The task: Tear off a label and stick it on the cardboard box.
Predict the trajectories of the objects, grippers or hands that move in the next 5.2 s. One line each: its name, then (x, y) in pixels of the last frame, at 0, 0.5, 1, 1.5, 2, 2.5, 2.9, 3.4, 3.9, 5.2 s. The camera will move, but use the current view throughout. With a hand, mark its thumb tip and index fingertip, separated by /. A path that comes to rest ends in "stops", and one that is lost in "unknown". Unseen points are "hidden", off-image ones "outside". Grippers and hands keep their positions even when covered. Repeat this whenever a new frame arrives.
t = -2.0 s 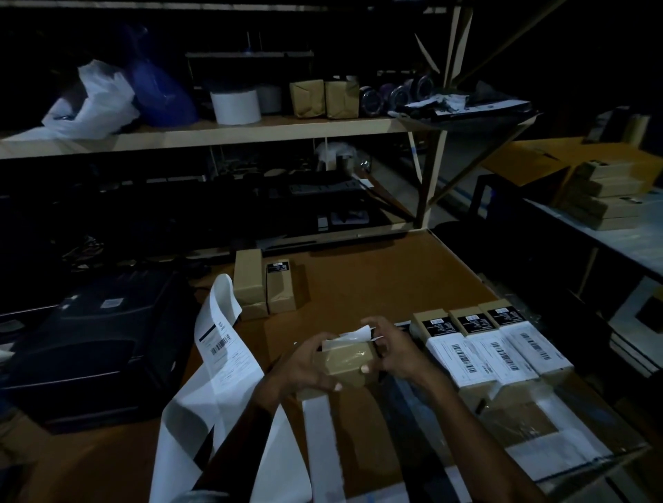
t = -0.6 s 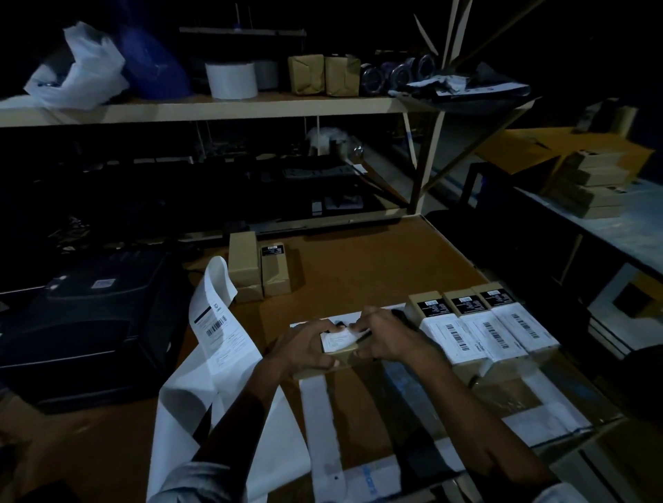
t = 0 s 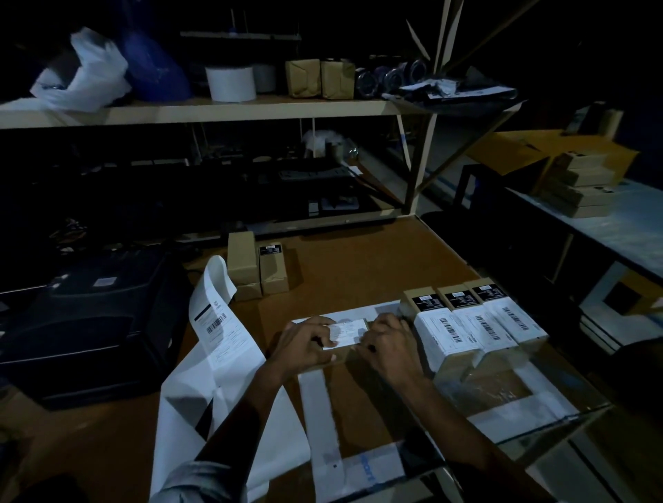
small cardboard box: (340, 340) (333, 340) (332, 341) (330, 339) (331, 340) (336, 334) (335, 344) (343, 352) (346, 380) (344, 375)
white barcode label: (345, 333) (341, 333) (342, 332) (337, 333) (343, 331) (342, 327) (341, 340) (351, 351) (350, 381) (352, 378)
left hand: (337, 357)/(327, 352) (335, 356)/(323, 318) (331, 362)/(318, 334) (331, 363)/(317, 332) (332, 364)/(318, 332) (337, 341)/(317, 332) (339, 353)/(323, 333) (335, 369)/(332, 336) (346, 376)/(333, 358) (335, 387)/(333, 332)
right hand: (359, 351)/(364, 345) (321, 357)/(333, 325) (323, 367)/(335, 328) (341, 340)/(356, 310) (319, 374)/(333, 332) (344, 364)/(354, 339) (341, 332)/(386, 292) (370, 352)/(361, 331) (363, 396)/(377, 363) (371, 384)/(382, 376)

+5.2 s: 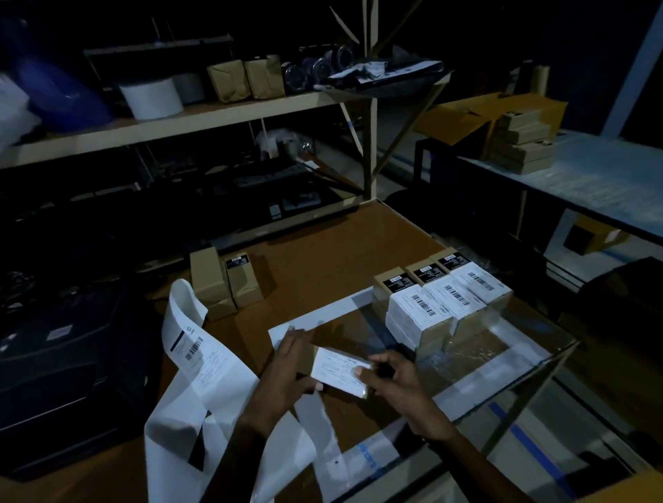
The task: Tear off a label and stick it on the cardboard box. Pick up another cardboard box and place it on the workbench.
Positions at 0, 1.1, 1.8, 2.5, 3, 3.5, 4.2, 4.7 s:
small cardboard box: (334, 370) (363, 340) (376, 331) stops
small cardboard box: (208, 275) (208, 275) (208, 275) (208, 275) (207, 268) (215, 269) (274, 286) (305, 311)
white barcode label: (341, 371) (374, 344) (384, 337) stops
left hand: (323, 385)/(312, 332) (355, 335)/(329, 313) (364, 324)/(358, 308) (210, 303)/(208, 288) (193, 286)/(180, 275) (191, 250)/(162, 246) (226, 255)/(211, 235) (316, 330)/(287, 293)
right hand: (357, 374)/(367, 363) (387, 394)/(383, 367) (390, 364)/(394, 357) (259, 320)/(262, 309) (209, 281)/(218, 279) (214, 246)/(217, 260) (280, 286)/(288, 273) (322, 296)/(327, 302)

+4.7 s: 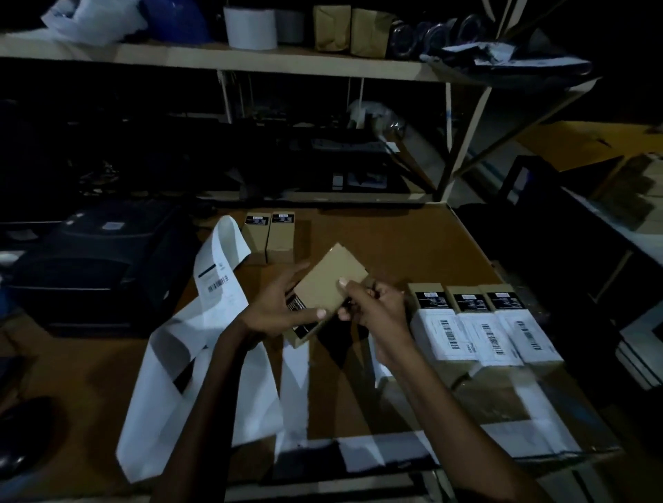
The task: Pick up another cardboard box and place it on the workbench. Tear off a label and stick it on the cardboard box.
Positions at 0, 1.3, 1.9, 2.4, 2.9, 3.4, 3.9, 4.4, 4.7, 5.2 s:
small cardboard box: (324, 290) (333, 332) stops
white barcode label: (220, 290) (225, 289) (218, 284) (228, 225) (249, 236) (255, 239) (246, 245) (260, 259) (251, 260) (208, 239)
long white label backing strip: (197, 358) (214, 365) (201, 346) (208, 331) (237, 327) (238, 331) (228, 342) (229, 355) (229, 355) (221, 358)
left hand: (326, 314)/(312, 266) (227, 307)/(228, 292) (211, 311)/(212, 297) (228, 265)/(220, 248) (216, 262)/(188, 238) (217, 265)/(219, 257) (233, 272)/(231, 263) (228, 273)/(233, 271) (202, 251)/(204, 260) (131, 198)/(139, 209)
right hand: (343, 283)/(347, 291) (239, 309)/(246, 304) (226, 311)/(226, 309) (237, 268)/(230, 263) (264, 267)/(258, 268) (259, 262)/(255, 264) (248, 273)/(243, 265) (251, 281)/(243, 276) (255, 296)/(247, 290) (275, 311)/(267, 309)

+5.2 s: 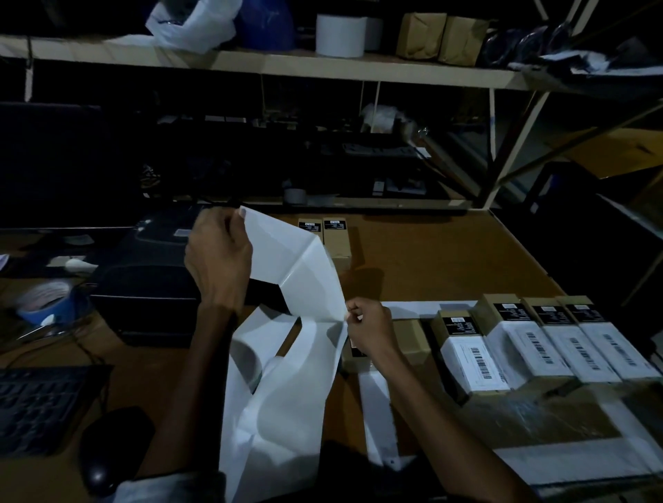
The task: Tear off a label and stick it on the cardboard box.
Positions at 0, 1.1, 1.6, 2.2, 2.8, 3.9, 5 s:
white barcode label: (276, 247) (352, 254) (379, 243) (405, 300) (397, 324) (399, 342) (401, 345)
long white label backing strip: (295, 368) (272, 332) stops
left hand: (235, 207)/(235, 218) (326, 260)/(325, 258) (379, 294)/(372, 287) (400, 261)/(396, 263) (396, 286)/(393, 286) (394, 306)/(383, 311) (396, 313)/(386, 313)
right hand: (352, 321)/(344, 319) (365, 249)/(331, 267) (385, 267)/(378, 263) (405, 319)/(409, 312) (391, 341)/(387, 359) (401, 361)/(404, 367) (406, 361)/(407, 366)

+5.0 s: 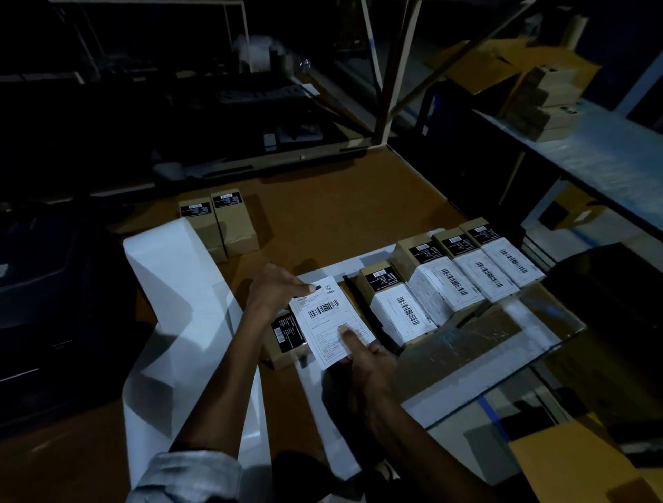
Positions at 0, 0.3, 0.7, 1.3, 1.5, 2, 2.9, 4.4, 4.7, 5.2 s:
white barcode label: (330, 320) (330, 321) (330, 321) (331, 322) (331, 322) (332, 322) (332, 322) (321, 312) stops
left hand: (318, 288)/(308, 291) (318, 287)/(307, 292) (318, 288)/(306, 292) (318, 291)/(310, 293) (318, 291)/(312, 292) (317, 291)/(310, 293) (321, 295)/(310, 292) (287, 307)/(281, 290) stops
right hand: (339, 337)/(342, 340) (339, 337)/(341, 342) (343, 337)/(342, 342) (339, 338)/(342, 344) (339, 339)/(342, 343) (340, 338)/(343, 343) (338, 342)/(345, 344) (305, 339)/(304, 303) (301, 335)/(304, 300) (313, 339)/(310, 303)

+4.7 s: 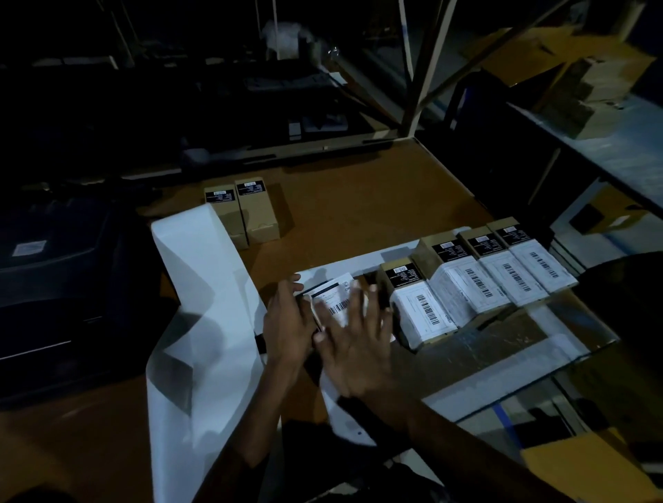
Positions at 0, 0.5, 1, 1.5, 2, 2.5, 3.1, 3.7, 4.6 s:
white barcode label: (336, 304) (339, 306) (336, 306) (348, 334) (349, 331) (346, 332) (352, 326) (352, 325) (339, 307)
left hand: (309, 297)/(299, 280) (307, 298)/(299, 281) (319, 299)/(313, 284) (323, 298)/(319, 293) (320, 297)/(312, 302) (314, 296)/(313, 304) (311, 295)/(306, 307) (329, 311)/(321, 287) (314, 326)/(321, 284)
right hand: (319, 327)/(323, 292) (330, 331)/(329, 295) (334, 316)/(333, 286) (333, 297)/(325, 289) (337, 294)/(334, 286) (329, 297)/(320, 295) (355, 295)/(335, 288) (378, 303)/(367, 273) (374, 287)/(359, 272)

